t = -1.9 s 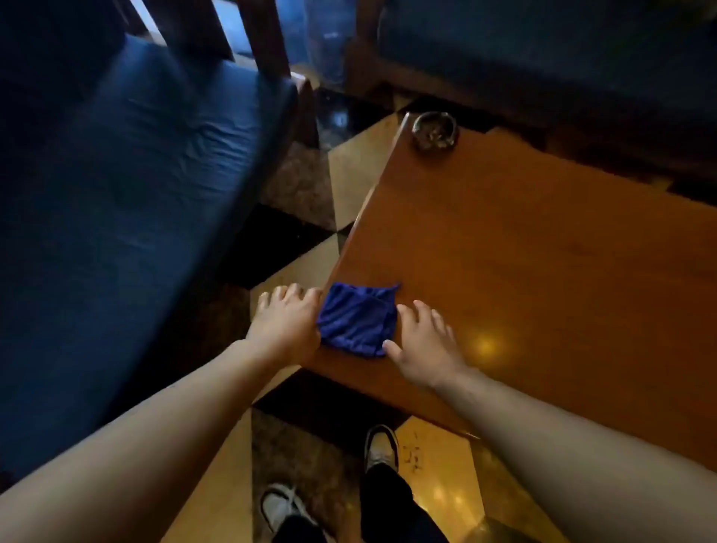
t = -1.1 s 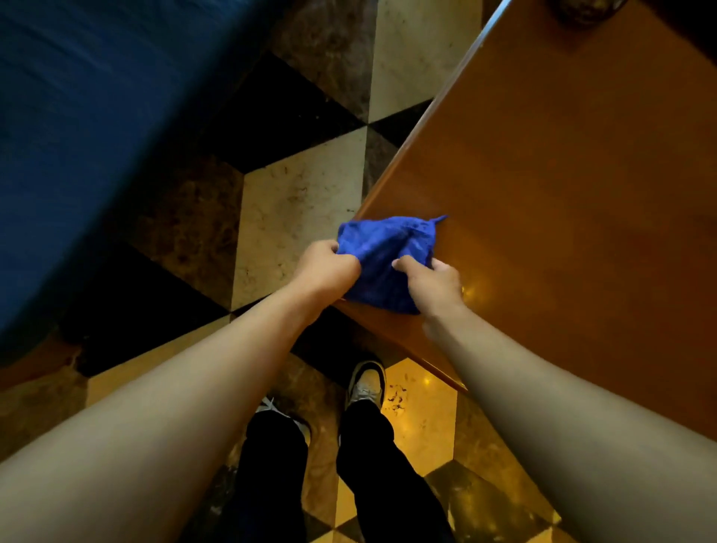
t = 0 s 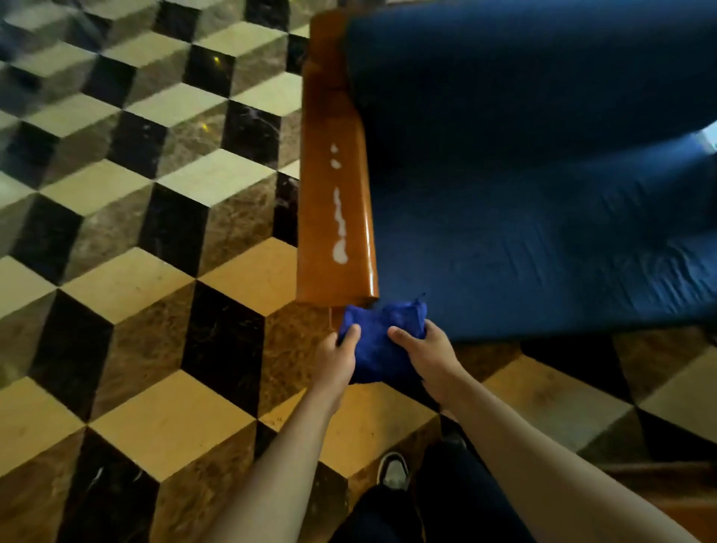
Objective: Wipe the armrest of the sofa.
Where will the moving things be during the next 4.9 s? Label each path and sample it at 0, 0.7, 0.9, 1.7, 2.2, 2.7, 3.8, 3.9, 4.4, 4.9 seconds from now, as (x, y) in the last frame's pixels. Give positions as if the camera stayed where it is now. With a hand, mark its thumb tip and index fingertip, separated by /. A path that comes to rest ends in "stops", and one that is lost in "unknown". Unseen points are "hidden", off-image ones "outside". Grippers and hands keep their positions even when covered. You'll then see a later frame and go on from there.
blue cloth: (381, 339) (358, 277) (356, 270) (347, 261) (310, 231) (328, 243) (348, 155) (362, 146) (327, 150) (325, 223)
left hand: (356, 326)/(361, 335) (333, 283)/(315, 279) (310, 267)/(297, 269) (279, 253)/(292, 275) (263, 249)/(279, 269) (292, 232)/(301, 247) (298, 178)/(307, 197) (299, 173)/(309, 191) (297, 161)/(312, 173) (312, 142)/(319, 164)
right hand: (387, 330)/(394, 324) (362, 275)/(392, 260) (341, 268)/(380, 258) (336, 279)/(348, 252) (296, 252)/(297, 225) (305, 260)/(339, 230) (332, 154)/(372, 154) (351, 139)/(375, 155) (303, 162)/(334, 139) (303, 253)/(318, 210)

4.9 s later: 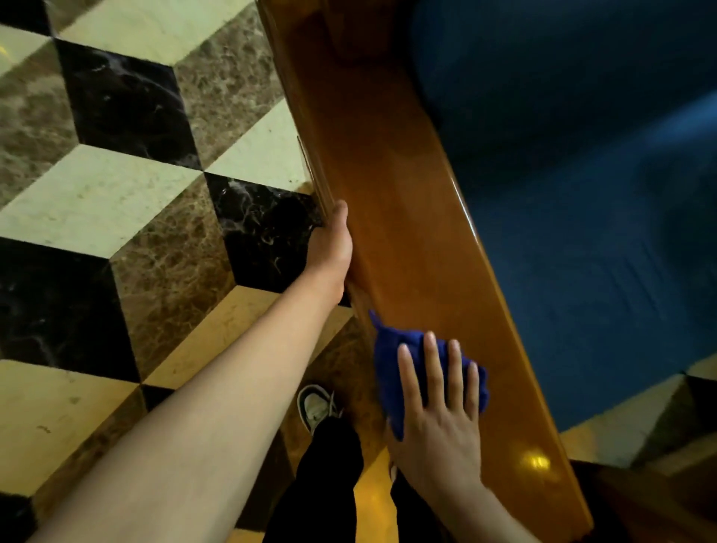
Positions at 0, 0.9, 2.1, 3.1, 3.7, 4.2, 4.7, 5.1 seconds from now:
blue cloth: (423, 369) (404, 143) (370, 131) (500, 423) (563, 409) (475, 412) (295, 65) outside
left hand: (341, 198)/(347, 224) (297, 57)/(275, 97) (299, 5)/(291, 25) (426, 330)/(461, 314) (469, 380)/(495, 361) (371, 267)/(403, 249) (243, 32)/(259, 35) outside
right hand: (392, 426)/(407, 352) (373, 143)/(440, 131) (341, 143)/(406, 134) (466, 398)/(528, 427) (545, 390)/(542, 410) (445, 371)/(494, 405) (273, 84)/(272, 34) outside

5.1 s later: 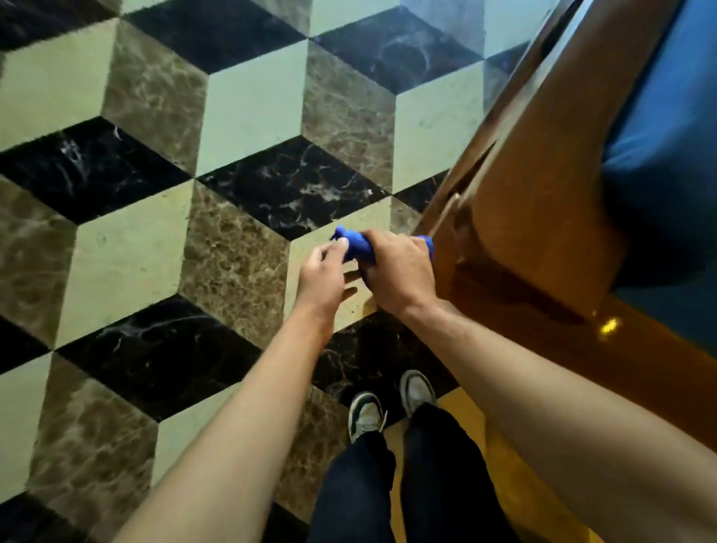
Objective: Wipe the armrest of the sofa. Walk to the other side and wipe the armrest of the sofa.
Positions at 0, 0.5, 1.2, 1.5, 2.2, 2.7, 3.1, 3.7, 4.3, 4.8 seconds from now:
blue cloth: (364, 244) (287, 82) outside outside outside outside outside outside outside outside
left hand: (343, 238)/(354, 246) (300, 50)/(306, 62) outside outside outside outside outside outside outside outside
right hand: (362, 253)/(356, 235) (308, 52)/(322, 54) outside outside outside outside outside outside outside outside

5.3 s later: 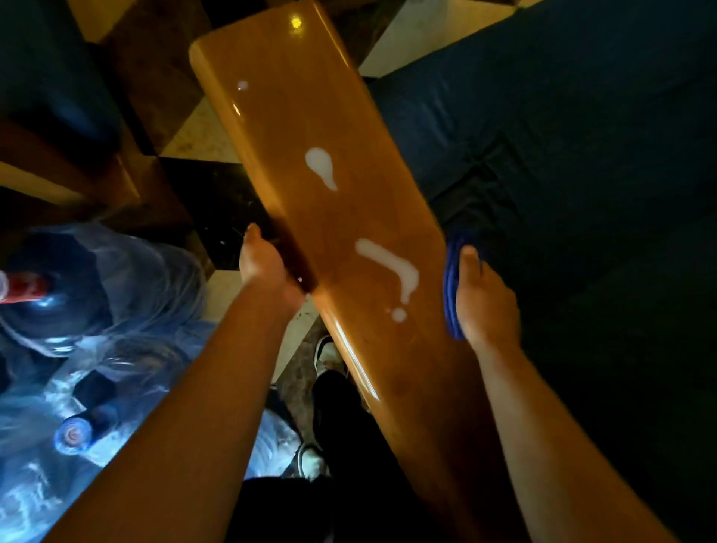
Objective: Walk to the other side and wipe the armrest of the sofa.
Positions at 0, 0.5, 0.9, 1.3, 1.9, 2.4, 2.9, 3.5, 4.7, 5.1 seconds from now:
blue cloth: (456, 286) (380, 190) (440, 286) (394, 335) (267, 130) (299, 53) (341, 92) (403, 168) (297, 194) (263, 23)
left hand: (261, 229)/(287, 238) (275, 228)/(307, 227) (273, 229)/(304, 229) (265, 209)/(300, 223) (184, 83)/(232, 114) (177, 47)/(215, 79) (183, 85)/(226, 108) (245, 175)/(265, 192) (198, 160)/(253, 175) (178, 22)/(208, 47)
right hand: (464, 248)/(463, 269) (344, 189)/(388, 162) (421, 290)/(439, 269) (357, 382)/(371, 328) (252, 194)/(237, 131) (274, 48)/(323, 24) (316, 87)/(347, 92) (399, 163)/(408, 199) (273, 232)/(252, 173) (185, 77)/(204, 67)

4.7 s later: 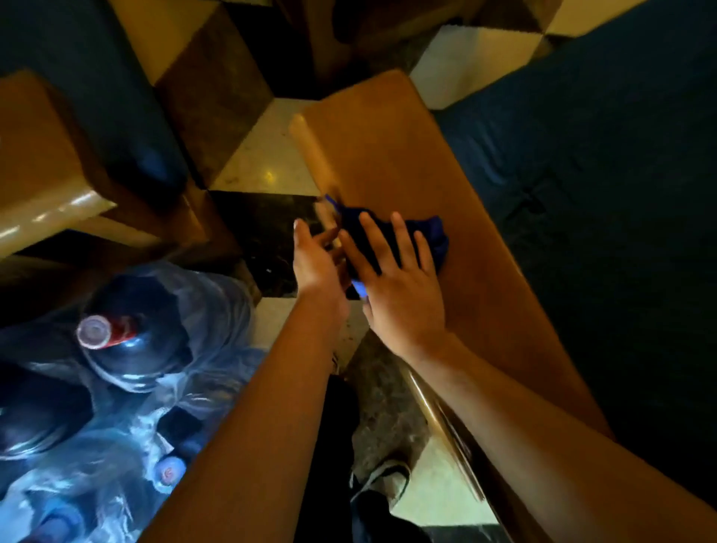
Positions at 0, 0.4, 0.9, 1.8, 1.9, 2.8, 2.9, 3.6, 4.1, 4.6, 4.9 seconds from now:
blue cloth: (387, 241) (355, 87) (424, 123) (502, 278) (526, 293) (202, 217) (101, 220) (9, 204) outside outside outside
left hand: (299, 213)/(342, 222) (279, 89)/(299, 107) (351, 110)/(335, 137) (400, 143)/(371, 97) (389, 166)/(371, 111) (133, 181)/(200, 200) (39, 177)/(109, 192) (26, 234)/(17, 246) (12, 256)/(49, 253) outside/(19, 270) outside/(20, 256)
right hand: (361, 275)/(347, 223) (283, 137)/(296, 125) (412, 123)/(420, 119) (490, 280)/(519, 278) (499, 285)/(535, 297) (184, 212)/(194, 205) (62, 208)/(92, 194) outside outside outside outside

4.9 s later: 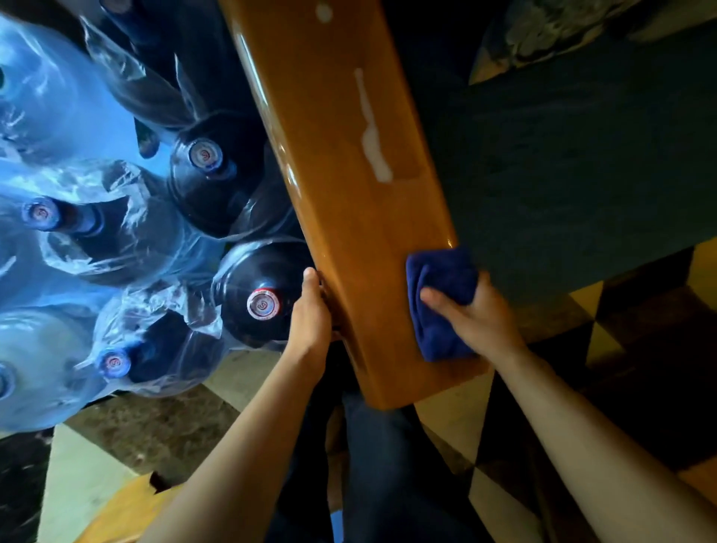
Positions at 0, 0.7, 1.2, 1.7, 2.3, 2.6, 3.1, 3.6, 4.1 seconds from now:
blue cloth: (444, 302) (366, 342) (314, 204) (361, 203) (365, 170) outside outside outside (282, 117)
left hand: (307, 268)/(346, 288) (274, 283)/(324, 296) (235, 234)/(279, 239) (243, 144)/(282, 168) (242, 124)/(279, 145) (250, 47)/(251, 61) (206, 6)/(236, 22) (228, 84)/(271, 103) (299, 296)/(341, 315)
right hand: (420, 295)/(444, 273) (336, 364)/(336, 297) (301, 226)/(290, 159) (334, 182)/(410, 112) (351, 144)/(360, 78) outside outside outside (276, 160)/(287, 134)

